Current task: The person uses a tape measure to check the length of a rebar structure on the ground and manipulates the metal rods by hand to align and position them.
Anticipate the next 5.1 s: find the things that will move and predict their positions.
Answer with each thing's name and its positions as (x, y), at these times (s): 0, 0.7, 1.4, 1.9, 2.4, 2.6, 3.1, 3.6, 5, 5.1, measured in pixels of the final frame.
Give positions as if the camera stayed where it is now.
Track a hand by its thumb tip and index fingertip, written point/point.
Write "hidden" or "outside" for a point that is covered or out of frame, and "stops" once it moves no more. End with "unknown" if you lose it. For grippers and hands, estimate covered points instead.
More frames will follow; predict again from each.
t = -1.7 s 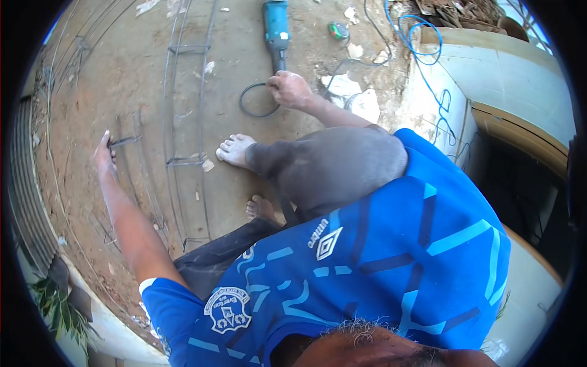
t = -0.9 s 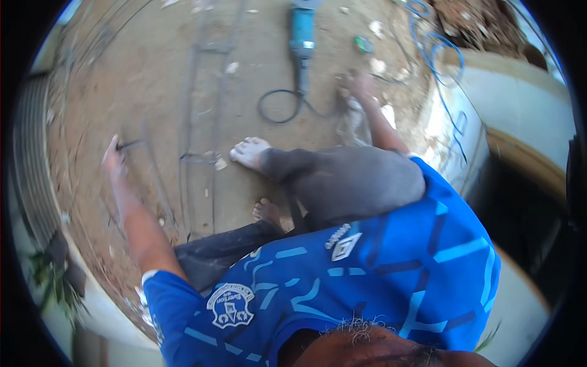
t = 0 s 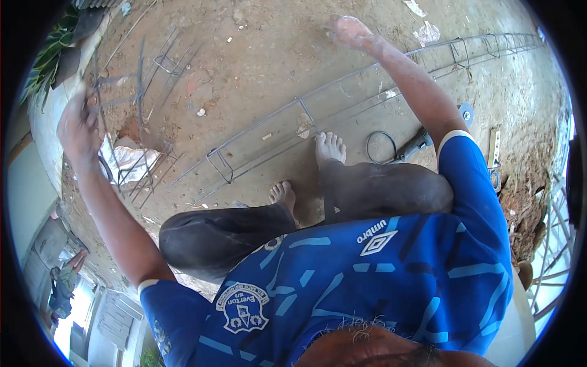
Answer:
short rebar cage with two stirrups: (124, 124) (112, 201) (115, 171) (122, 135) (277, 54) (269, 61) (274, 62) (269, 66) stops
left hand: (81, 89)/(90, 87) (61, 197)/(57, 186) unknown
right hand: (331, 34)/(326, 26) (328, 35)/(323, 30) (327, 37)/(331, 37) (342, 25)/(342, 29) (382, 30)/(380, 31) (364, 27)/(363, 27) (324, 11)/(320, 12) (316, 13)/(312, 15) (306, 14)/(318, 19) (314, 20)/(324, 21)

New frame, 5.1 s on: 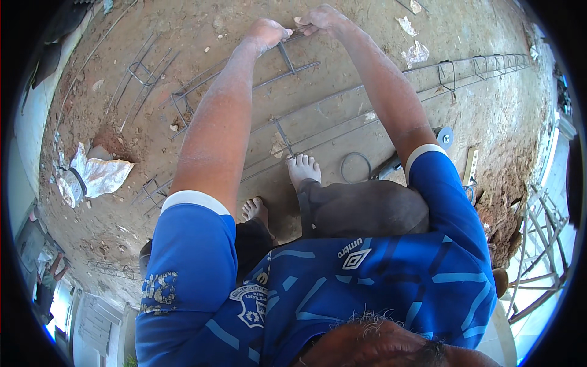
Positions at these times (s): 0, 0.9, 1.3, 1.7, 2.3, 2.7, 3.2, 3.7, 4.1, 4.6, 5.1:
teal angle grinder: (440, 140) (440, 140) (440, 140) (440, 140) (440, 140) (440, 140) (426, 154) (419, 150) (423, 151) (452, 169) (413, 162)
left hand: (291, 33)/(284, 37) (291, 34)/(283, 37) (292, 34)/(283, 38) (288, 32)/(280, 35) (184, 70)/(183, 71) (197, 84)/(193, 80) (178, 82)/(176, 66) (104, 74)/(94, 71) (99, 89)/(93, 85) (305, 91)/(300, 64) (423, 108)/(414, 104)
right hand: (300, 32)/(310, 34) (298, 35)/(302, 24) (328, 28)/(330, 19) (358, 81)/(363, 77) (291, 163)/(293, 156) (318, 163)/(318, 154) (403, 164)/(410, 158) (402, 153)/(410, 144) (400, 151)/(411, 141) (418, 179)/(428, 148) (378, 171)/(396, 116)

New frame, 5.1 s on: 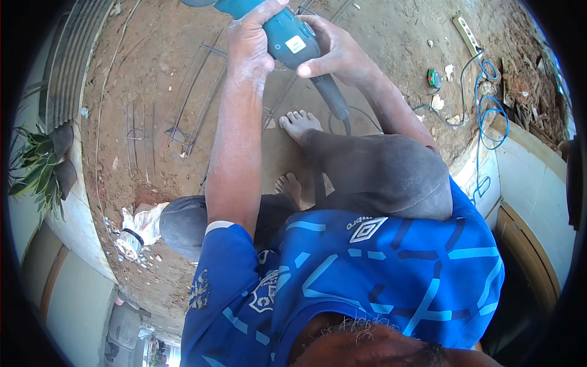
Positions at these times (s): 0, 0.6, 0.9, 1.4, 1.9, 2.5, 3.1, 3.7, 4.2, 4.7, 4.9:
teal angle grinder: (284, 35) (295, 20) (357, 10) (395, 36) (397, 40) (395, 39) (371, 16) stops
short rebar cage with one stirrup: hidden hidden hidden outside outside outside outside outside (137, 64) (142, 97) (146, 96)
left hand: outside/(281, 3) (325, 3)/outside (239, 36)/(218, 28) (208, 91)/(179, 84) (212, 108)/(183, 84) (189, 121)/(159, 102) (208, 101)/(176, 80) (209, 98)/(179, 78) (219, 85)/(194, 66) (172, 149)/(171, 153) (173, 150)/(171, 154)
right hand: (299, 71)/(296, 23) (313, 78)/(314, 56) (357, 61)/(358, 51) (290, 123)/(291, 117) (292, 123)/(295, 117) (302, 112)/(298, 104) outside outside outside (194, 42)/(196, 39) (193, 48)/(193, 47)

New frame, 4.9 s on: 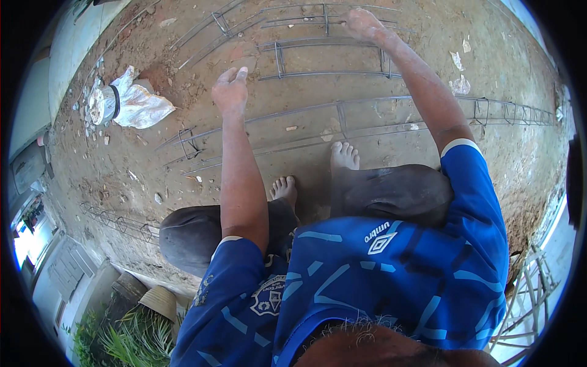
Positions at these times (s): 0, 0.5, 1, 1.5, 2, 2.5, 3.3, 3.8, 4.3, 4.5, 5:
short rebar cage with two stirrups: (330, 59) (330, 59) (330, 57) (339, 59) (353, 64) (354, 60) (344, 58) (348, 58) (350, 58) (347, 57) (345, 58)
short rebar cage with one stirrup: (326, 20) (322, 15) (327, 20) (328, 24) (337, 26) (336, 23) (329, 25) (333, 24) stops
left hand: (240, 71)/(231, 72) (233, 60)/(225, 61) (275, 65)/(268, 67) (287, 64)/(285, 65) (290, 66)/(284, 66) (290, 64)/(284, 63) (294, 63)/(290, 66) (298, 61)/(295, 65) (293, 64)/(287, 63) (289, 65)/(283, 65) (294, 64)/(290, 67)
right hand: (345, 25)/(344, 23) (339, 24)/(338, 20) (344, 33)/(336, 31) (343, 37)/(338, 34) (331, 36)/(333, 39) (334, 35)/(334, 34) (339, 33)/(345, 36) (346, 38)/(349, 36) (336, 33)/(337, 33) (333, 34)/(335, 35) (335, 31)/(340, 32)

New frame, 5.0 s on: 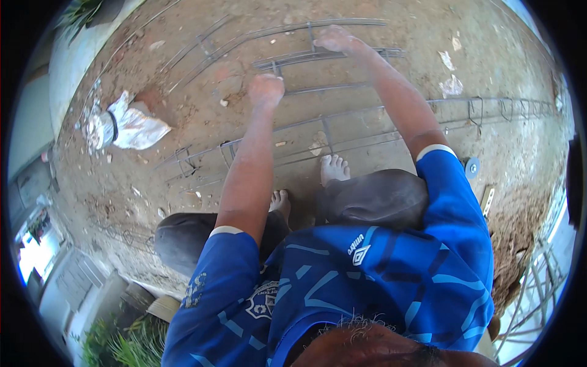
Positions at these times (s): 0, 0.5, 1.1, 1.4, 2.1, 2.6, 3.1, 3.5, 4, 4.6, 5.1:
short rebar cage with one stirrup: (311, 38) (310, 37) (333, 8) outside (351, 17) stops
left hand: (278, 80)/(274, 83) (278, 81)/(277, 81) (282, 77)/(282, 76) (283, 77)/(284, 78) (142, 108)/(141, 110) (177, 166)/(176, 164) (169, 154)/(160, 151) (172, 136)/(173, 147) (159, 130)/(159, 127) (123, 168)/(126, 166) (67, 264)/(68, 256)
right hand: (316, 43)/(322, 43) (311, 34)/(314, 38) (346, 1)/(345, 4) outside/(377, 2) outside outside outside outside (396, 3)/(399, 2) (397, 29)/(401, 27) (435, 20)/(438, 25)

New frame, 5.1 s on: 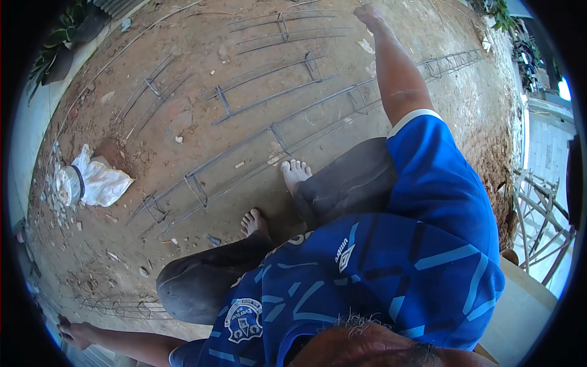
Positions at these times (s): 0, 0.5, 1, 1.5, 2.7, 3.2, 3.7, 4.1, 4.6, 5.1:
short rebar cage with one stirrup: (283, 28) (283, 28) (289, 25) (264, 41) (253, 56) stops
left hand: (61, 324)/(59, 315) (94, 164)/(94, 156) (71, 189)/(69, 182) (73, 174)/(70, 166) (79, 169)/(78, 161) (78, 169)/(79, 161) (79, 169)/(79, 161) (79, 172)/(78, 164) stops
right hand: (355, 15)/(358, 18) (284, 33)/(284, 29) (290, 25)/(292, 25) (259, 39)/(260, 43) (243, 56)/(248, 62) (238, 62)/(243, 65) (249, 52)/(257, 56) (257, 36)/(265, 40) (250, 64)/(249, 62) (246, 62)/(253, 62)

